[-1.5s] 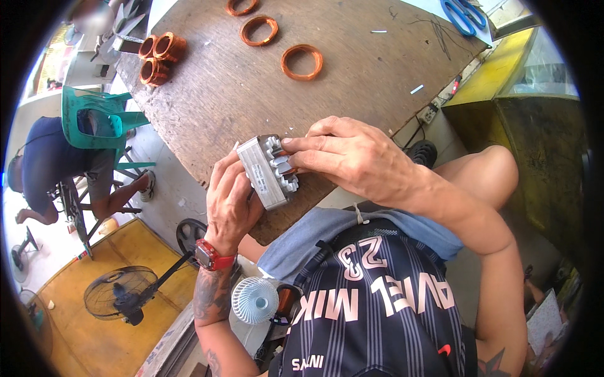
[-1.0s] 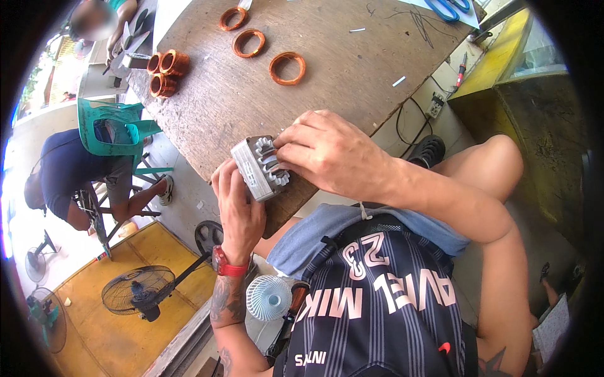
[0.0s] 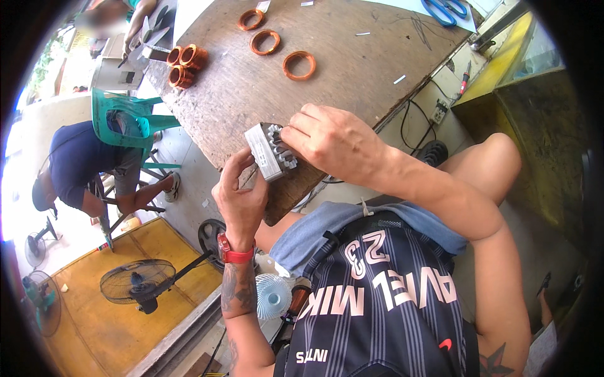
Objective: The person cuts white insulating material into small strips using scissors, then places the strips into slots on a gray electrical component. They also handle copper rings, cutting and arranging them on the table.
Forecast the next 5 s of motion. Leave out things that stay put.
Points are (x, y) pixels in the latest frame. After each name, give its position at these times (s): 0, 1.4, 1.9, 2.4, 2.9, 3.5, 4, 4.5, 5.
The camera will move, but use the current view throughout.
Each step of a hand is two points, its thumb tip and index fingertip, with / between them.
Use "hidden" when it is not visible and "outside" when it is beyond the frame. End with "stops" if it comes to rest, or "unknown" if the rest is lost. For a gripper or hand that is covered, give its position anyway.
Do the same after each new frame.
gray motor stator: (270, 152) (269, 152) (266, 153) (243, 139) (242, 142) (230, 160) stops
blue-handled scissors: (440, 7) (440, 7) (440, 7) (440, 7) (440, 7) outside outside hidden hidden
large white insulation sheet: hidden hidden hidden hidden hidden outside outside (153, 7) outside
left hand: (259, 167)/(250, 150) (263, 159)/(258, 142) (295, 164)/(249, 124) (273, 127)/(238, 125) (286, 140)/(237, 117) (201, 19)/(196, 17) outside unknown
right hand: (298, 145)/(290, 134) (294, 142)/(293, 127) (303, 173)/(295, 129) (279, 153)/(288, 121) (284, 160)/(290, 109) (445, 9)/outside (434, 2)/outside unknown

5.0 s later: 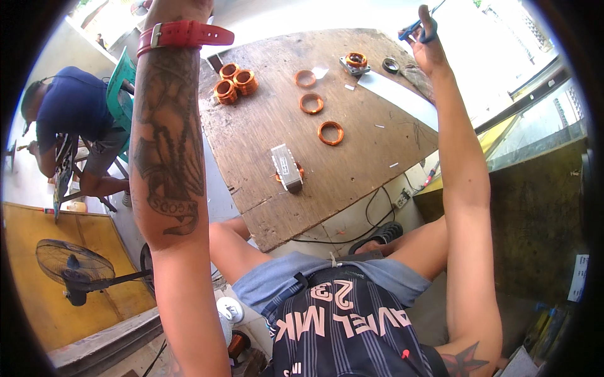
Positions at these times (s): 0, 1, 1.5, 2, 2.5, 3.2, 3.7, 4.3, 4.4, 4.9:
blue-handled scissors: (418, 25) (440, 38) (365, 205) (326, 232) (323, 228) (322, 228) (341, 252) (338, 273) stops
large white insulation sheet: (293, 15) (322, 92) (324, 99) (323, 103) (318, 104) (316, 109) (327, 123) (332, 150) stops
left hand: (250, 79)/(236, 32) (277, 142)/(275, 123) (285, 153)/(280, 136) (287, 151)/(281, 135) (286, 151)/(280, 134) (284, 153)/(277, 135) (311, 194)/(295, 157) (312, 236)/(295, 195) stops
right hand: (424, 17)/(413, 12) (425, 26)/(428, 31) (356, 217)/(352, 203) (312, 250)/(319, 238) (308, 246)/(316, 237) (306, 247)/(314, 239) (321, 272)/(336, 250) (318, 293)/(329, 272) stops

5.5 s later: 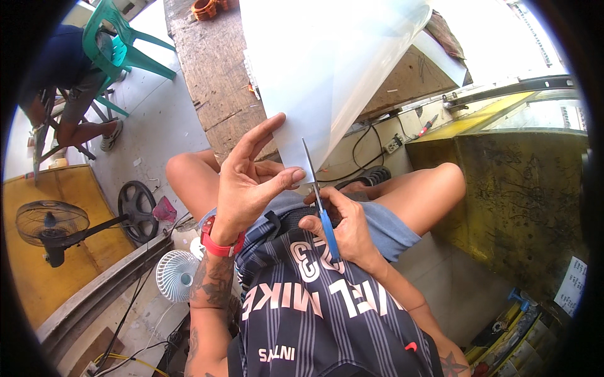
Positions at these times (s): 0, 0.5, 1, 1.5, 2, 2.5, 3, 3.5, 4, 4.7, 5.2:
blue-handled scissors: (320, 203) (319, 204) (320, 204) (324, 215) (326, 217) (324, 212) (330, 231) (325, 210) (323, 206) (325, 214) (327, 220)
large white insulation sheet: (326, 66) (325, 62) (327, 63) (334, 65) (338, 67) (340, 69) (339, 61) (337, 64) (339, 62) (334, 66) (339, 73)
left hand: (298, 172)/(276, 117) (300, 180)/(277, 124) (303, 189)/(281, 131) (291, 162)/(272, 114) (294, 171)/(275, 121) (293, 185)/(277, 135) (285, 162)/(268, 115) (285, 171)/(270, 123) (288, 179)/(271, 131) (277, 156)/(258, 107) (283, 166)/(266, 117)
right hand: (295, 224)/(311, 203) (295, 223)/(311, 207) (297, 222)/(312, 206) (300, 225)/(311, 210) (298, 226)/(311, 209) (296, 224)/(308, 205) (303, 230)/(311, 208) (303, 227)/(313, 204) (301, 219)/(310, 197) (303, 227)/(310, 208) (305, 231)/(310, 204)

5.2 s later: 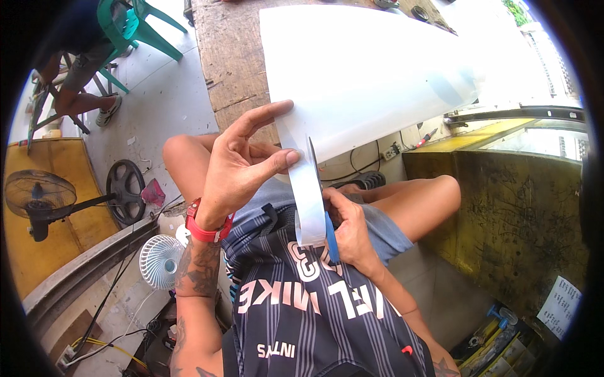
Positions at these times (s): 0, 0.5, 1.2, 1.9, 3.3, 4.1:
blue-handled scissors: (327, 217) (326, 211) (327, 210) (325, 215) (322, 215) (318, 206)
large white insulation sheet: (363, 74) (362, 77) (363, 86) (363, 96) (343, 99) (345, 96)
left hand: (296, 156)/(283, 105) (297, 165)/(286, 115) (303, 183)/(292, 130) (295, 164)/(283, 111) (292, 179)/(280, 125) (282, 148)/(270, 98)
right hand: (305, 226)/(311, 200) (305, 220)/(312, 199) (306, 219)/(312, 197) (303, 226)/(309, 203) (300, 224)/(304, 202) (296, 217)/(302, 194)

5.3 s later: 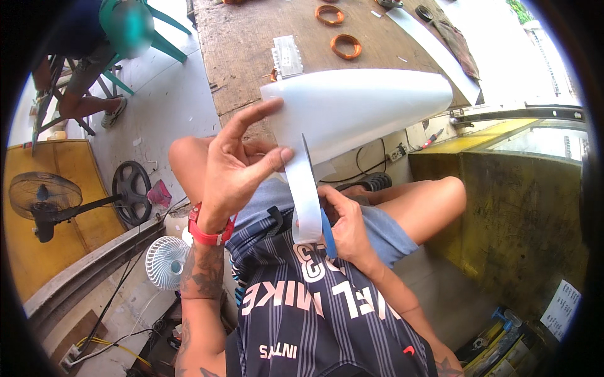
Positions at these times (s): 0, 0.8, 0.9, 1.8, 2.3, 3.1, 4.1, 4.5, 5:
blue-handled scissors: (323, 209) (321, 205) (322, 206) (338, 184) (350, 178) (293, 249) (345, 103) (348, 105) (343, 107)
large white insulation sheet: (359, 108) (363, 116) (364, 116) (361, 144) hidden hidden hidden hidden hidden
narrow white insulation strip: hidden hidden hidden (306, 159) (296, 127) (283, 199) (296, 162) (298, 150) (293, 150)
left hand: (289, 152)/(273, 101) (295, 169)/(284, 118) (295, 164)/(285, 118) (303, 164)/(299, 122) (292, 130)/(288, 91) (272, 175)/(279, 153) (288, 123)/(285, 110) (288, 124)/(286, 113) (288, 133)/(287, 123)
right hand: (300, 221)/(307, 199) (303, 221)/(308, 198) (304, 218)/(309, 199) (316, 193)/(326, 179) (325, 185)/(335, 176) (309, 238)/(294, 224) (310, 127)/(320, 101) (311, 132)/(322, 105) (312, 132)/(320, 103)

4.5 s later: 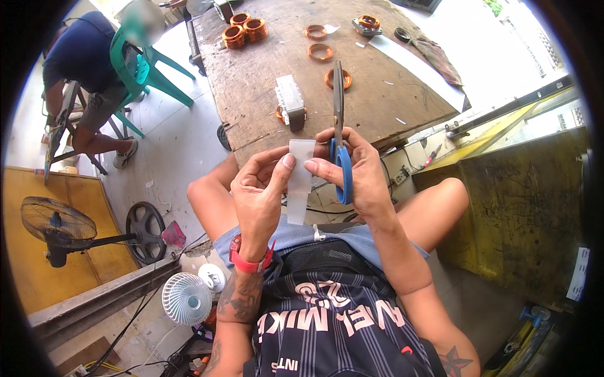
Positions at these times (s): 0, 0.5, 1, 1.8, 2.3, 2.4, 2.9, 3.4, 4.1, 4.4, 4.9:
blue-handled scissors: (339, 135) (334, 137) (332, 142) (323, 193) (315, 202) (317, 201) (338, 173) (338, 139) (373, 139) stops
narrow white insulation strip: (299, 181) (295, 181) (253, 204) (222, 177) (225, 178) (228, 176) (238, 181) (242, 178) (300, 85) (299, 91) (304, 96)
left hand: (288, 158)/(286, 149) (289, 166)/(288, 158) (310, 219)/(276, 154) (250, 153)/(251, 143) (270, 151)/(269, 141) (272, 152)/(271, 142) (280, 160)/(279, 149) (279, 165)/(273, 149) (344, 79)/(340, 71) (345, 83)/(340, 75) (348, 88)/(342, 80)
right hand: (309, 163)/(316, 138) (310, 162)/(314, 136) (297, 179)/(303, 151) (300, 213)/(310, 194) (292, 227)/(307, 205) (294, 225)/(309, 207) (310, 189)/(315, 174) (311, 159)/(316, 140) (359, 149)/(356, 143) (361, 143)/(356, 138) (363, 145)/(356, 146)

